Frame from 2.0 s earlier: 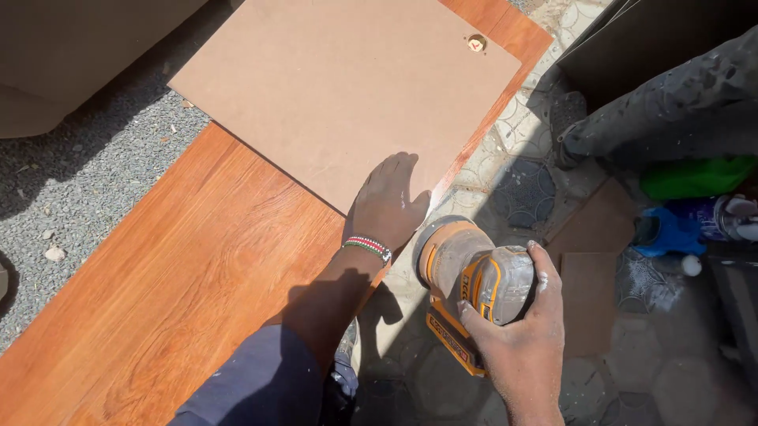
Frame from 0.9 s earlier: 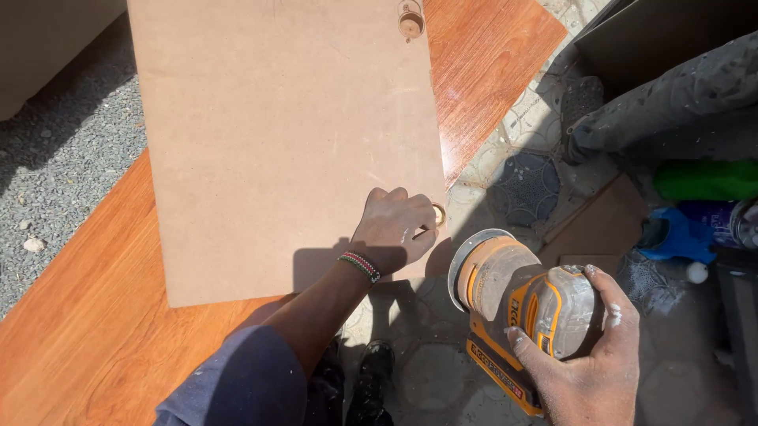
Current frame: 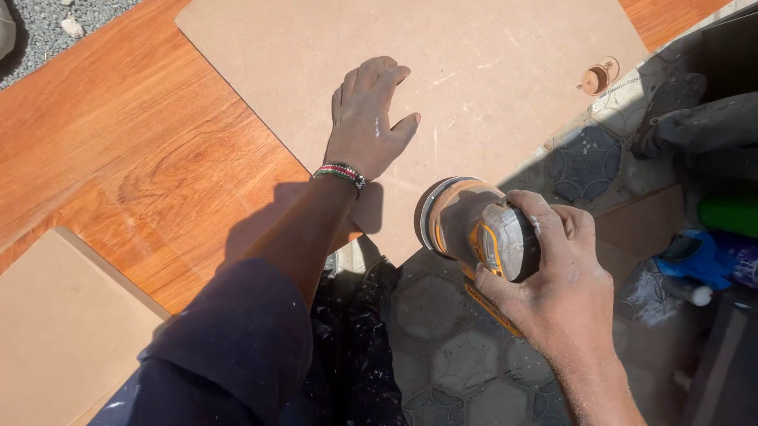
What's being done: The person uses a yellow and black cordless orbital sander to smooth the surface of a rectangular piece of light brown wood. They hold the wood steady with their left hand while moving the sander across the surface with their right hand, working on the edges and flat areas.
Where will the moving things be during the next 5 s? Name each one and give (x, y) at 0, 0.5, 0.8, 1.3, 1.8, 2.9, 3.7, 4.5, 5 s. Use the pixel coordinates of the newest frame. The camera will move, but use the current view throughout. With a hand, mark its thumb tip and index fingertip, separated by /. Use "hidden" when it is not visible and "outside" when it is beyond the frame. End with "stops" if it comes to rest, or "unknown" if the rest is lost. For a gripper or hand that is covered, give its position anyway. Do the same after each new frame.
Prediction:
yellow and black orbital sander: (480, 234) (432, 229) (438, 224) (481, 165) (479, 187) (524, 140) (638, 43) (409, 300) (459, 240)
light brown board with hinge holes: (409, 53) (397, 63) (390, 57) (392, 54) (383, 45) (393, 45) (390, 39) (384, 69) (398, 65)
left hand: (412, 121)/(408, 77) (414, 121)/(414, 59) (411, 128)/(411, 61) (407, 107)/(413, 66) (472, 68)/(442, 8) (436, 67)/(432, 29) (448, 70)/(441, 25) (442, 137)/(443, 83) (452, 145)/(445, 75)
right hand: (482, 280)/(509, 203) (416, 267)/(428, 185) (419, 257)/(444, 176) (475, 204)/(514, 106) (458, 234)/(486, 145) (505, 197)/(506, 106) (621, 85)/outside (393, 325)/(466, 300) (473, 260)/(508, 234)

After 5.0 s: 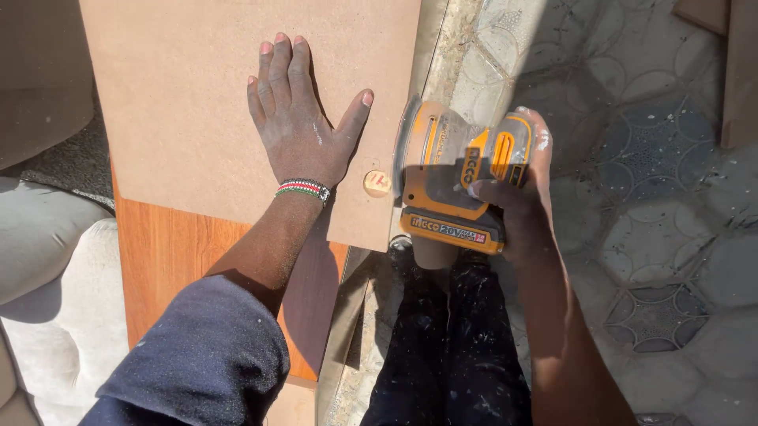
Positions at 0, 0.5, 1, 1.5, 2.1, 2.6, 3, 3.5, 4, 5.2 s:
yellow and black orbital sander: (456, 172) (452, 282) (388, 287) (368, 301) (459, 327) outside outside outside (613, 335) (518, 184)
light brown board with hinge holes: (249, 83) (267, 30) (294, 17) (290, 103) (312, 141) (194, 207) outside (235, 39) (320, 57) (304, 70)
left hand: (369, 91)/(300, 41) (354, 110)/(313, 75) (220, 142)/(148, 136) (282, 224)/(240, 234) (380, 277)/(382, 315) (272, 337)/(250, 295) outside (374, 223)/(360, 169) (442, 192)/(446, 147) (402, 134)/(344, 83)
right hand: (475, 186)/(521, 115) (457, 310)/(501, 221) (405, 329)/(403, 239) (384, 338)/(388, 255) (471, 368)/(497, 287) outside/(556, 423) outside outside (604, 373)/(739, 311) (536, 193)/(575, 140)

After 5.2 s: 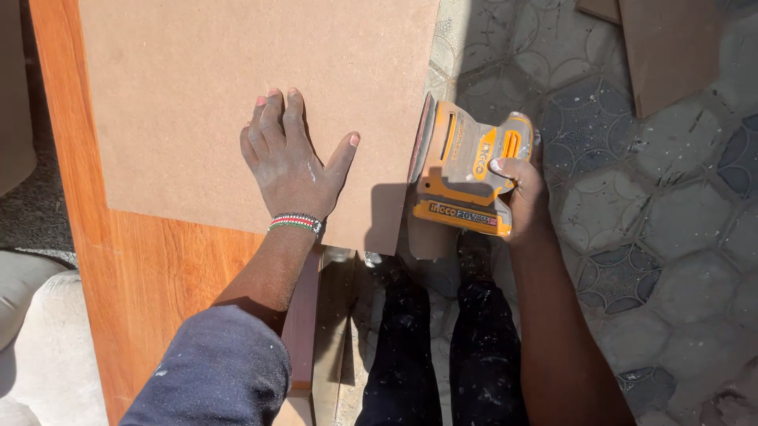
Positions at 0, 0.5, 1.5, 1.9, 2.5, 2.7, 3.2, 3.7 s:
yellow and black orbital sander: (469, 163) (441, 257) (448, 218) (440, 224) (435, 161) (421, 243) (432, 229) (431, 248)
light brown board with hinge holes: (255, 83) (257, 72) (257, 76) (253, 69) (256, 65) (256, 65) (254, 71) (248, 62)
left hand: (357, 132)/(295, 91) (347, 140)/(287, 101) (344, 134)/(289, 96) (346, 140)/(287, 98) (354, 132)/(282, 99) (352, 131)/(281, 99) (350, 130)/(278, 99) (351, 136)/(284, 104)
right hand: (486, 168)/(510, 116) (467, 270)/(497, 207) (457, 240)/(500, 171) (461, 226)/(487, 173) (453, 151)/(441, 144) (437, 233)/(424, 225) (454, 232)/(472, 177) (457, 248)/(465, 202)

